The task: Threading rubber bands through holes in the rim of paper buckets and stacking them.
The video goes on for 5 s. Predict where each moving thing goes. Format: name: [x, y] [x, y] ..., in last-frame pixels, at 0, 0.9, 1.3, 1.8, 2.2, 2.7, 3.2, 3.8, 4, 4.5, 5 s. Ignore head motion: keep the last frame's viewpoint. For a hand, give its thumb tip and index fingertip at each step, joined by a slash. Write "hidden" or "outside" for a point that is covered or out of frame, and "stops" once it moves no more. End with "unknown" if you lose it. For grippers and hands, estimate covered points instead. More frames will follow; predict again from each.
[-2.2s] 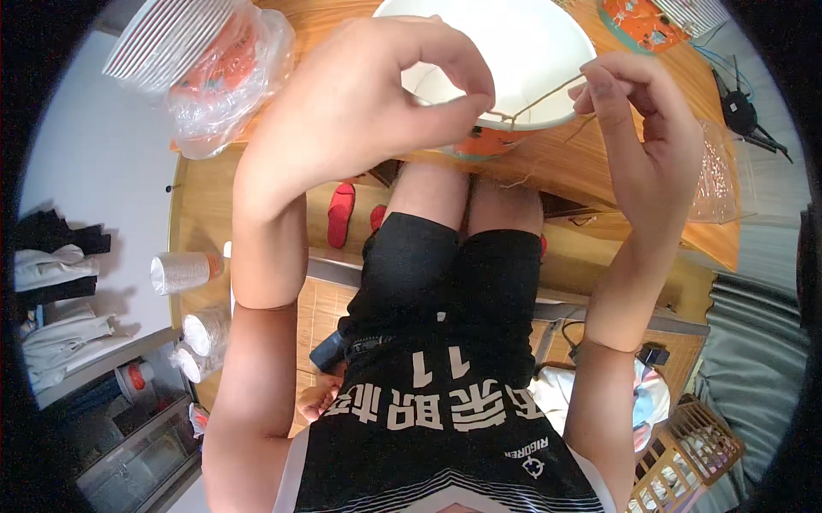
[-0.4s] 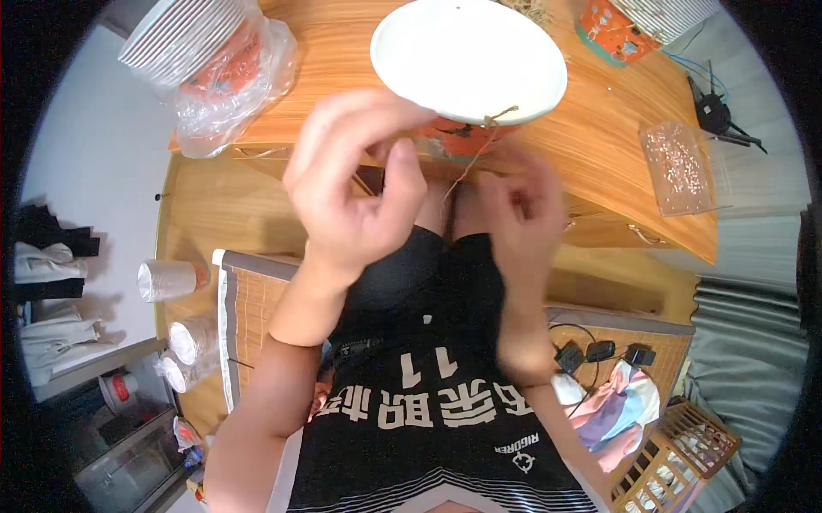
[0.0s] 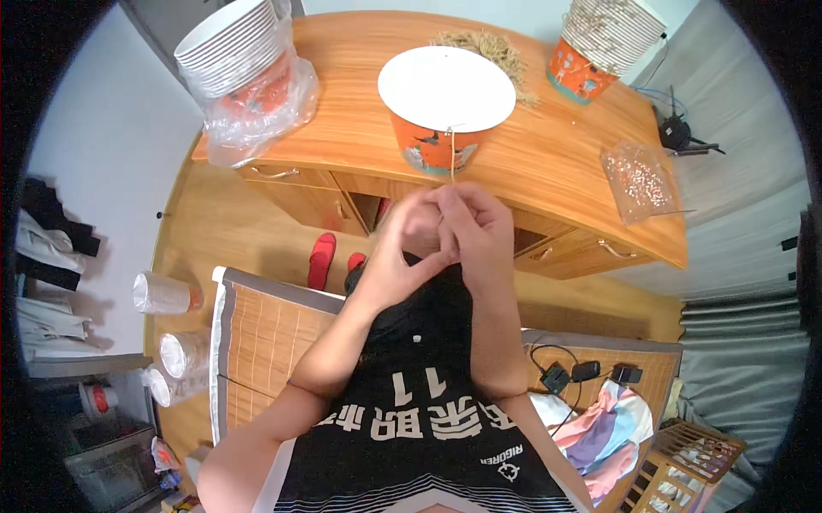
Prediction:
orange paper bucket with white interior: [446, 105] [506, 159] [522, 77] stops
tan rubber band string: [452, 169] [493, 72] [478, 113] [467, 120] [454, 129] [448, 114] [458, 79] [457, 99] stops
left hand: [440, 247]/[429, 207] [435, 19]/[424, 27] [402, 147]/[413, 139] [374, 114]/[399, 100] [367, 113]/[383, 99] [380, 123]/[392, 117] [476, 213]/[490, 141] [448, 119]/[447, 109] [450, 118]/[450, 110] [450, 127]/[449, 117] [467, 144]/[470, 130]
right hand: [450, 185]/[434, 192] [573, 149]/[567, 155] [620, 217]/[617, 220] [378, 182]/[406, 144] [393, 189]/[395, 185] [451, 183]/[448, 187] [449, 178]/[450, 167] [480, 143]/[510, 101] [491, 138]/[507, 112] [493, 132]/[512, 106] [500, 138]/[507, 144]

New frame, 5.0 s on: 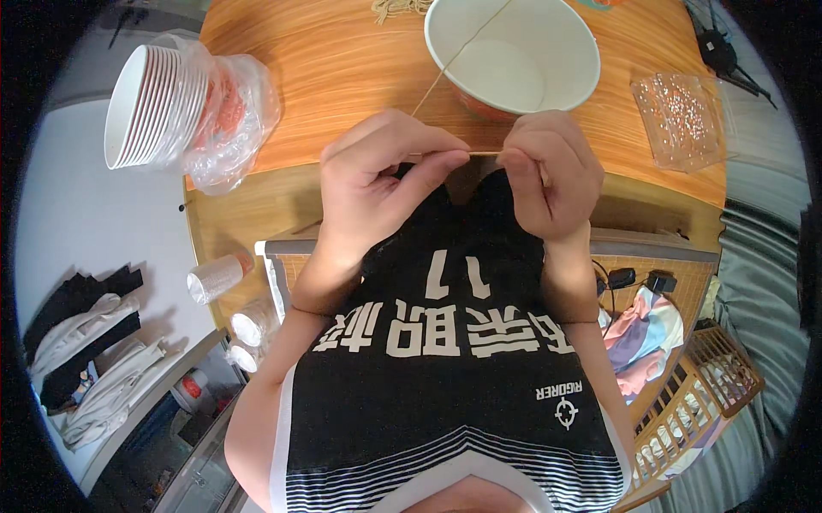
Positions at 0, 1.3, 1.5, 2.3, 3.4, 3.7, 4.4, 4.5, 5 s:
orange paper bucket with white interior: [511, 54] [498, 64] [494, 69] [486, 69] stops
tan rubber band string: [441, 76] [417, 70] [416, 74] [416, 80] [429, 88] [432, 86] [435, 60] stops
left hand: [456, 157]/[455, 144] [434, 126]/[427, 119] [438, 136]/[432, 128] [437, 148]/[431, 139] [458, 154]/[458, 152] [445, 140]/[446, 143] [447, 114]/[441, 113] [447, 112]/[441, 114] [448, 101]/[443, 105]
right hand: [494, 146]/[504, 149] [505, 123]/[503, 105] [497, 133]/[506, 111] [487, 134]/[497, 113] [481, 131]/[488, 136] [508, 110]/[516, 109] [502, 110]/[507, 99] [501, 108]/[506, 98] [499, 110]/[495, 102]

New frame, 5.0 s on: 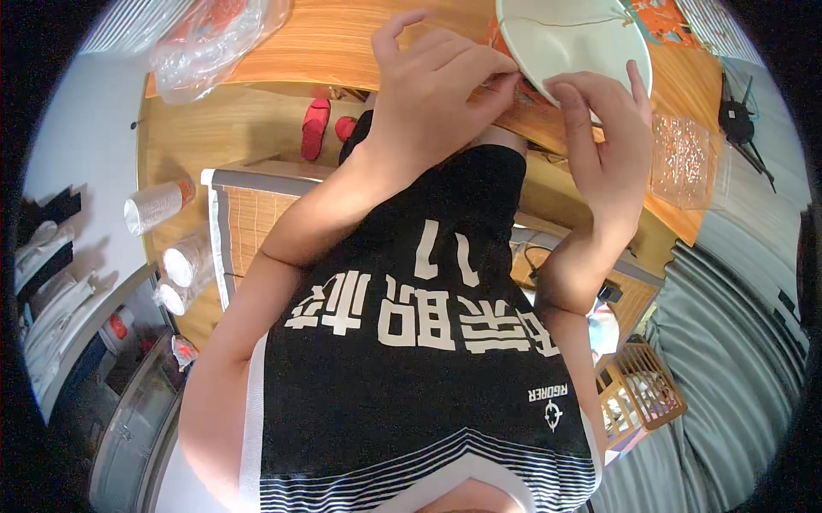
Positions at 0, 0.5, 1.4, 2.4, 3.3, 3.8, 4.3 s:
orange paper bucket with white interior: [568, 49] [579, 44] [574, 75] [577, 61] [578, 57] [600, 73] [596, 46]
tan rubber band string: [520, 21] [575, 40] [544, 38] [601, 106] [539, 74] [532, 69] [520, 60]
left hand: [507, 60]/[508, 61] [510, 81]/[508, 72] [501, 36]/outside [553, 164]/[578, 151] [504, 98]/[500, 102] [511, 97]/[508, 89] [487, 79]/[491, 67]
right hand: [559, 91]/[556, 81] [542, 72]/[533, 57] [579, 72]/[582, 66] [536, 120]/[550, 115] [516, 107]/[528, 98] [550, 128]/[569, 120] [550, 84]/[547, 36]

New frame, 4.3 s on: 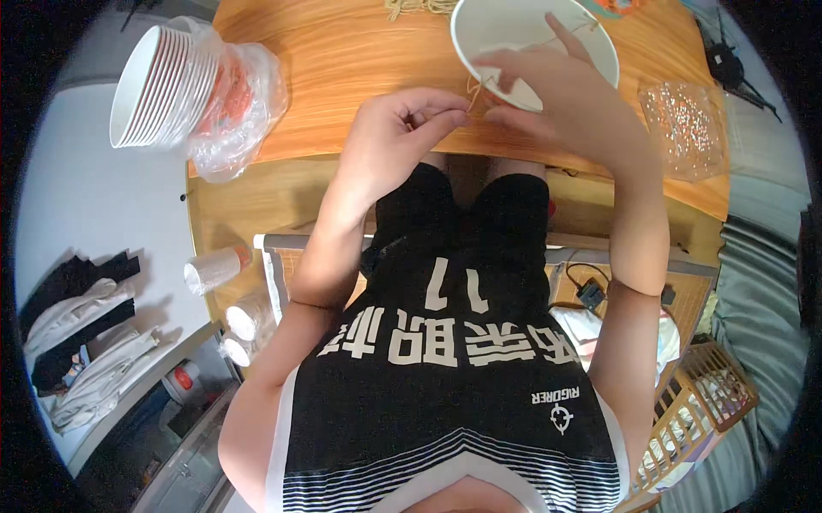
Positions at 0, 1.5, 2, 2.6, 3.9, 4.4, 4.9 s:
tan rubber band string: [478, 90] [545, 95] [531, 104] [516, 93] [529, 69] [525, 61] [518, 67]
left hand: [453, 118]/[457, 105] [487, 102]/[482, 91] [473, 82]/[468, 78] [474, 77]/[474, 78] [496, 87]/[503, 78] stops
right hand: [503, 104]/[482, 61] [524, 127]/[518, 115] [503, 105]/[499, 97] [484, 106]/[478, 94] [516, 93]/[512, 78] [518, 80]/[510, 63] [517, 83]/[512, 68]

